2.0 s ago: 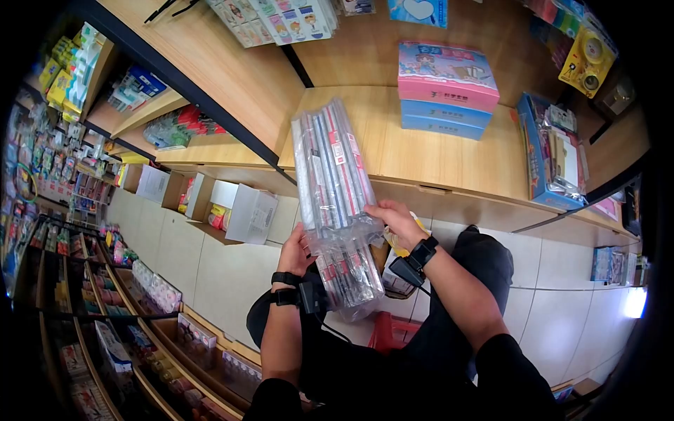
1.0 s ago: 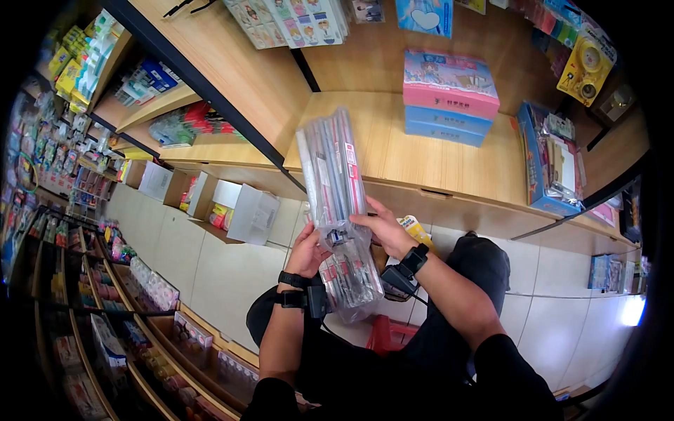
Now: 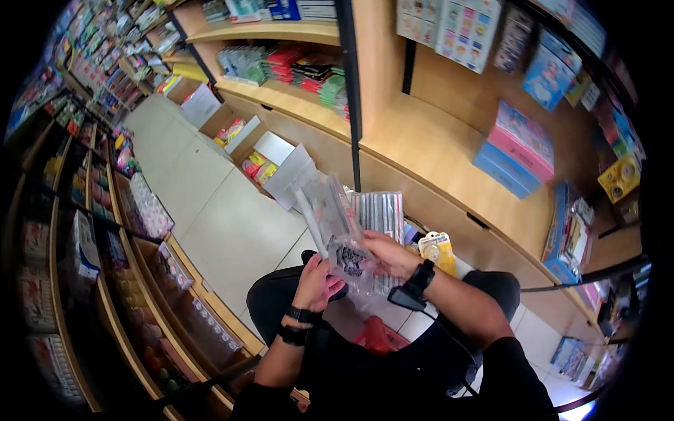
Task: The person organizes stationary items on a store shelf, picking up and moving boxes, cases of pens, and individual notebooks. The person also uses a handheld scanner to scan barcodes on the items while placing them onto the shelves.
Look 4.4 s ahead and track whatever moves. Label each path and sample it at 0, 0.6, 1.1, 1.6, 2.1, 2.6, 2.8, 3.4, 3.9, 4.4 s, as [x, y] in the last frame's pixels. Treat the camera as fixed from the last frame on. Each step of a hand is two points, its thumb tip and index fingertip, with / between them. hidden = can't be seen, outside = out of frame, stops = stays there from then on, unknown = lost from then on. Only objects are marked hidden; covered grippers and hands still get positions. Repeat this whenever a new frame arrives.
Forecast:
clear plastic bag of long rolls: [337, 226] [320, 189] [334, 183] [342, 181] [356, 180] stops
left hand: [329, 259]/[330, 253] [324, 196]/[329, 198] [341, 189]/[347, 190] [341, 186]/[348, 192] [341, 192]/[346, 196] [415, 207]/[411, 191] [381, 209]/[373, 190] [458, 164]/[450, 157] [490, 128]/[479, 127] [480, 146]/[471, 144]
right hand: [354, 243]/[350, 240] [327, 177]/[332, 184] [342, 170]/[345, 177] [360, 158]/[358, 171] [393, 171]/[393, 178] [481, 229]/[477, 223] [510, 223]/[507, 216] [560, 171]/[551, 176] [548, 173]/[539, 175] [548, 185]/[538, 186]

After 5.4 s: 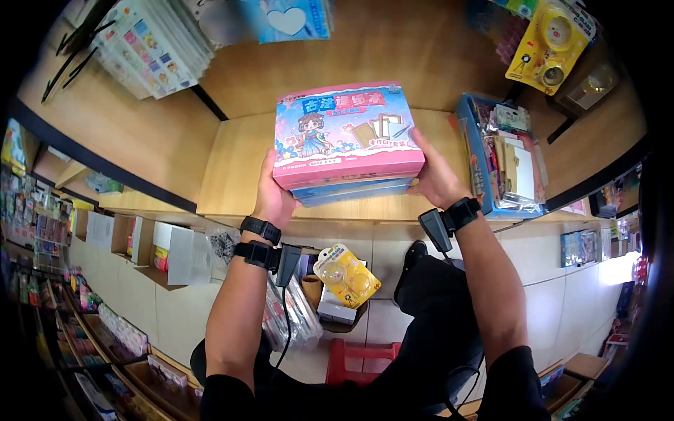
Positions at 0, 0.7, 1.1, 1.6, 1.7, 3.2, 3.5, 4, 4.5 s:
stack of pink and blue boxes: [345, 140] [240, 286] [253, 284] [260, 279] stops
blue tray of stationery: [503, 156] [503, 156] [503, 156] [503, 156] [503, 156] [503, 156] [506, 163] [506, 165] [508, 172]
left hand: [267, 147]/[300, 144] [204, 333]/[218, 311] [221, 324]/[235, 307] [226, 320]/[220, 306] [223, 322]/[215, 309] [302, 358]/[308, 355] stops
right hand: [419, 127]/[399, 134] [267, 290]/[267, 257] [275, 267]/[276, 257] [291, 249]/[285, 249] [293, 245]/[289, 242] [518, 205]/[517, 207] [517, 205]/[518, 208] [516, 209]/[521, 211] [516, 221]/[517, 217]

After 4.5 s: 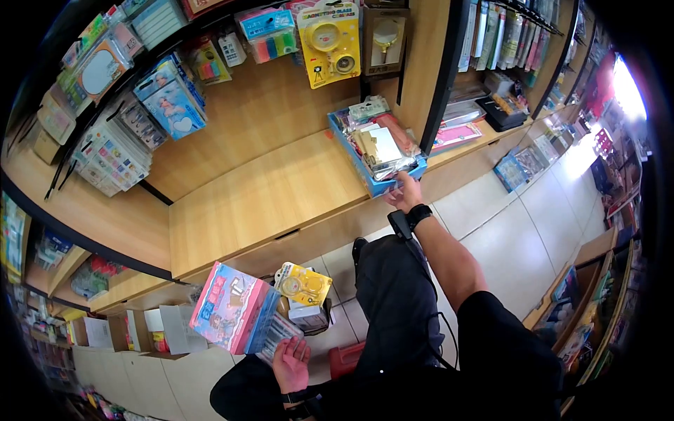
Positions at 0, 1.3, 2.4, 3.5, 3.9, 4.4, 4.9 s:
blue tray of stationery: [377, 145] [372, 152] [359, 173] [360, 267] [375, 277] [364, 282] [357, 278]
left hand: [282, 343]/[287, 340] [346, 208]/[336, 197] [338, 219]/[331, 208] [334, 342]/[324, 316] [352, 338]/[343, 313] [359, 334]/[345, 307] [355, 324]/[344, 304]
right hand: [396, 173]/[403, 171] [417, 172]/[412, 169] [404, 198]/[396, 185] [416, 328]/[401, 290] [416, 327]/[400, 308] [406, 315]/[391, 302] [392, 304]/[380, 297]

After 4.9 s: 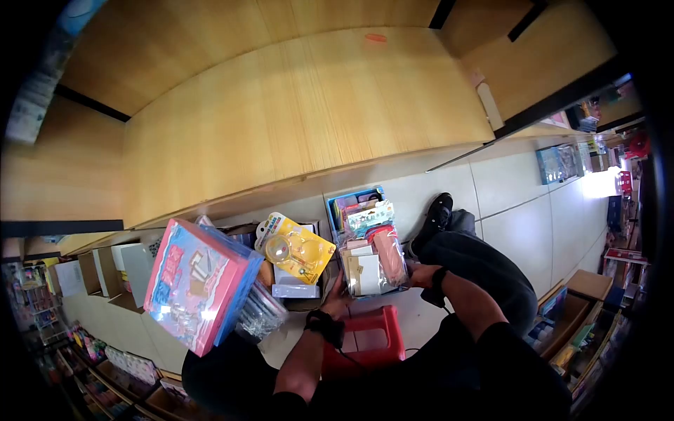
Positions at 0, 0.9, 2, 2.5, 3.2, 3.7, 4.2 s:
thin beige packaged strip: [489, 104] [489, 104] [484, 98] [481, 98] [371, 262] [370, 266] [370, 267]
left hand: [353, 299]/[343, 268] [341, 289]/[341, 289] [272, 316]/[282, 311] [270, 320]/[279, 317] [251, 336]/[260, 333] [257, 331]/[266, 329] [264, 328]/[275, 321]
right hand: [403, 288]/[389, 271] [402, 268]/[398, 260] [499, 120]/[502, 118] [493, 130]/[490, 135] [375, 272]/[384, 271] [374, 277]/[372, 280] [374, 222]/[381, 223]

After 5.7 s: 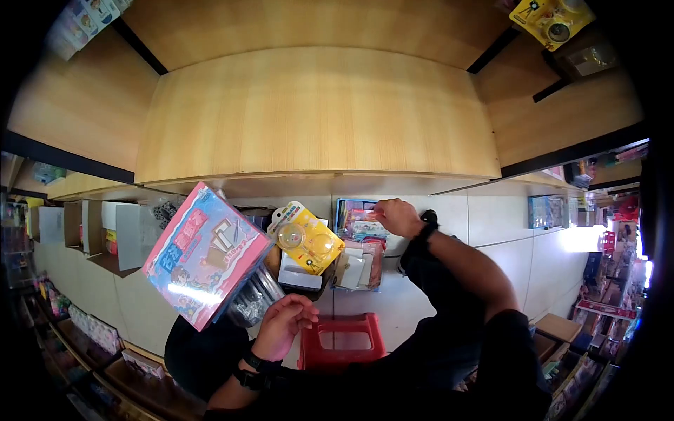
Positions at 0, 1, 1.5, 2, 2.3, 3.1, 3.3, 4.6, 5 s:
dark gray cloth: [446, 246] [446, 246] [446, 246] [446, 246] [446, 246] [446, 246] [446, 246] [441, 246] [482, 252]
left hand: [298, 305]/[306, 302] [294, 299]/[304, 283] [268, 349]/[311, 316] [336, 335]/[356, 309] outside [220, 347]/[224, 361] [221, 334]/[224, 344] [257, 334]/[263, 320] [257, 348]/[269, 335]
right hand: [375, 216]/[374, 210] [334, 253]/[333, 233] [307, 362]/[301, 337] outside [333, 355]/[337, 324] [525, 304]/[521, 305] [496, 282]/[489, 284] [447, 261]/[450, 253] [495, 271]/[501, 263]

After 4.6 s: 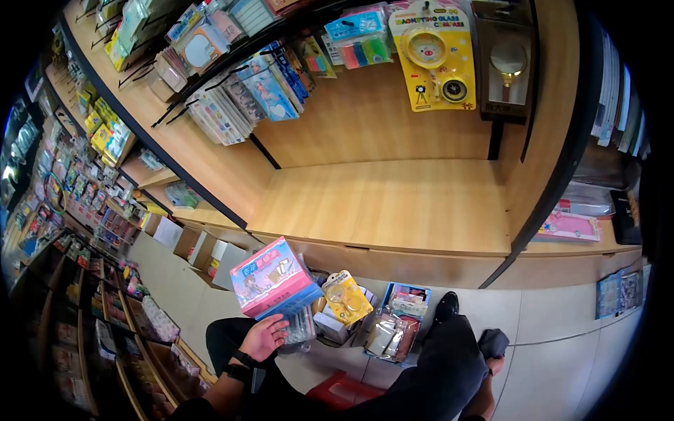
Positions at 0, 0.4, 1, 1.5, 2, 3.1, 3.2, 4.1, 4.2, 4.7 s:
dark gray cloth: [493, 343] [515, 348] [489, 380] [445, 419] [494, 404] [296, 313] [293, 319] [266, 325] [280, 319] [275, 334]
left hand: [271, 316]/[280, 314] [265, 321]/[276, 319] [250, 326]/[260, 324] [246, 314]/[249, 314] [249, 327]/[255, 327] [309, 351]/[319, 319] [308, 343]/[316, 314] [244, 294]/[272, 289] [262, 292]/[290, 289] [278, 336]/[270, 301]
right hand: [490, 356]/[497, 349] [522, 360]/[530, 351] [478, 388]/[492, 371] [472, 385]/[480, 378] [532, 395]/[535, 387] [304, 310]/[308, 293] [293, 312]/[297, 295] [265, 301]/[264, 283] [268, 301]/[269, 284] [275, 314]/[275, 302]

